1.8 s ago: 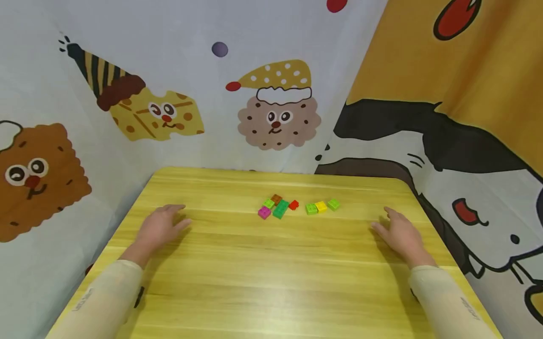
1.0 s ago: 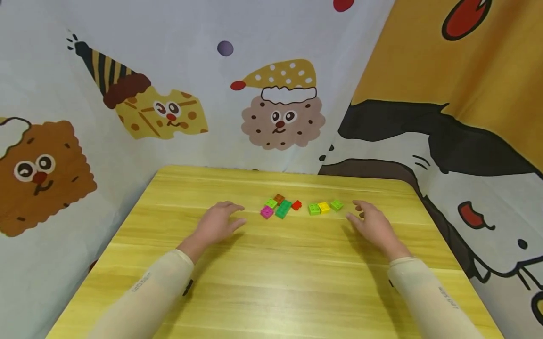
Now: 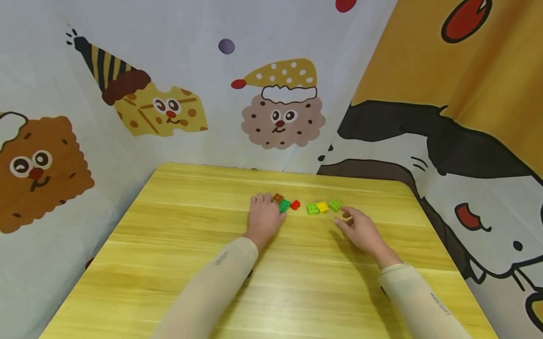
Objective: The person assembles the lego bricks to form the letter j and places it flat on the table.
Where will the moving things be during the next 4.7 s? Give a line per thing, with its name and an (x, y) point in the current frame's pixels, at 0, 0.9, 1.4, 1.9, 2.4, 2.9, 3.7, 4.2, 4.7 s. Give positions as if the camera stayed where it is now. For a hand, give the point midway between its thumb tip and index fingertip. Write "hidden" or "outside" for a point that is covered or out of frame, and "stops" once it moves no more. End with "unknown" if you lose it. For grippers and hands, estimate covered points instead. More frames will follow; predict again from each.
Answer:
long dark green lego brick: (284, 206) (279, 237) (278, 242) stops
lime green square lego brick: (334, 205) (334, 205) (334, 205) (334, 205) (336, 204) (335, 206) (311, 230) (292, 242) (289, 241)
left hand: (281, 216) (276, 238) (274, 243) stops
right hand: (340, 215) (340, 219) (341, 222) (341, 207) (338, 203) (337, 207) (312, 231) (291, 245) (288, 244)

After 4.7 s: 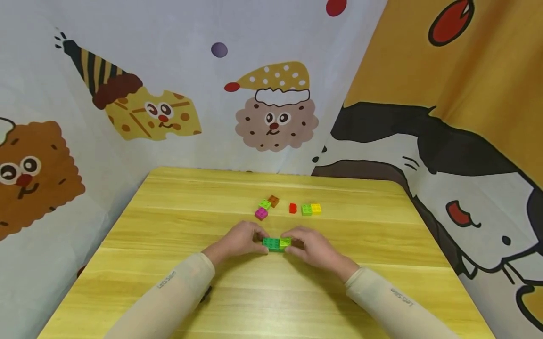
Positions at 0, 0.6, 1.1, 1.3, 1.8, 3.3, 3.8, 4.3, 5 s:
lime green square lego brick: (285, 243) (286, 233) stops
left hand: (270, 247) (271, 239) (271, 238) (271, 238) (271, 238) (271, 238) (270, 231) (261, 214) (265, 213)
right hand: (285, 245) (284, 236) (281, 232) stops

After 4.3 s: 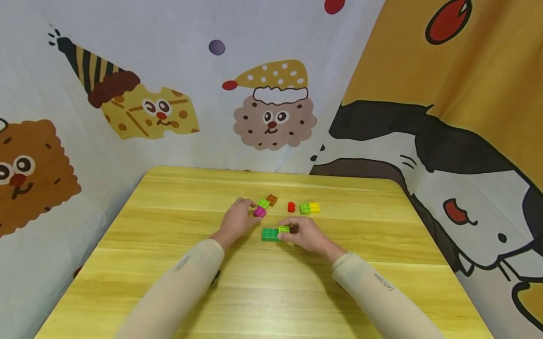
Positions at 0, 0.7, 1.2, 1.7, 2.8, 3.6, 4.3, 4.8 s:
magenta square lego brick: (260, 212) (260, 211) (258, 216) (257, 224) (265, 230) stops
left hand: (260, 213) (263, 212) (263, 218) (262, 224) (269, 232) stops

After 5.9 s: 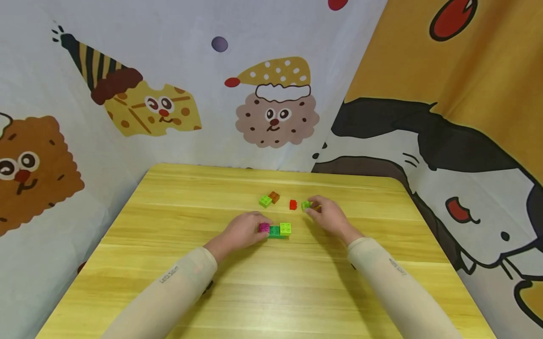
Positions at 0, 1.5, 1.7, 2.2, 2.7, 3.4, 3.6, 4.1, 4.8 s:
yellow square lego brick: hidden (311, 210) (299, 215) (289, 222) stops
right hand: (309, 206) (313, 211) (301, 216) (291, 224) (288, 227) stops

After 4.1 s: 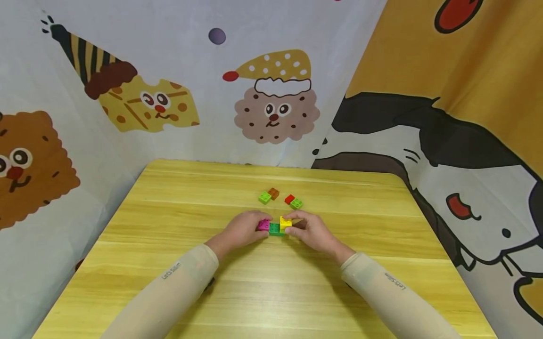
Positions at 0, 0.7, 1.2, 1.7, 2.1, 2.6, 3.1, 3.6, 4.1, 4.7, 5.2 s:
right hand: (285, 226) (285, 226) (285, 225) (286, 228) (286, 229) (286, 229) (286, 229) (293, 214) (302, 203) (299, 206) (301, 209)

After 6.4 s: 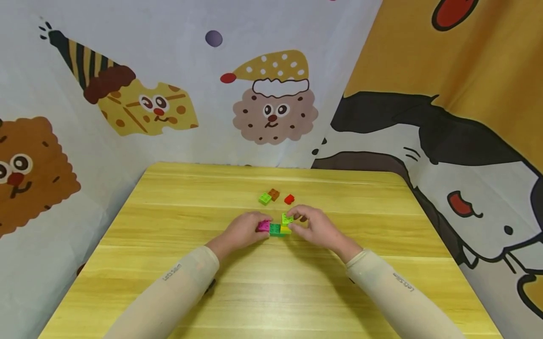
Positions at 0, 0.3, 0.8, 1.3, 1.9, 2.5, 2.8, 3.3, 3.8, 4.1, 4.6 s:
brown square lego brick: (274, 194) (274, 194) (274, 194) (274, 194) (274, 194) (274, 194) (274, 194) (274, 194) (273, 196) (275, 196) (286, 202)
right hand: (289, 223) (289, 224) (288, 226) (287, 227) (288, 225) (296, 220) (295, 217) (284, 203) (276, 199) (275, 197) (282, 202)

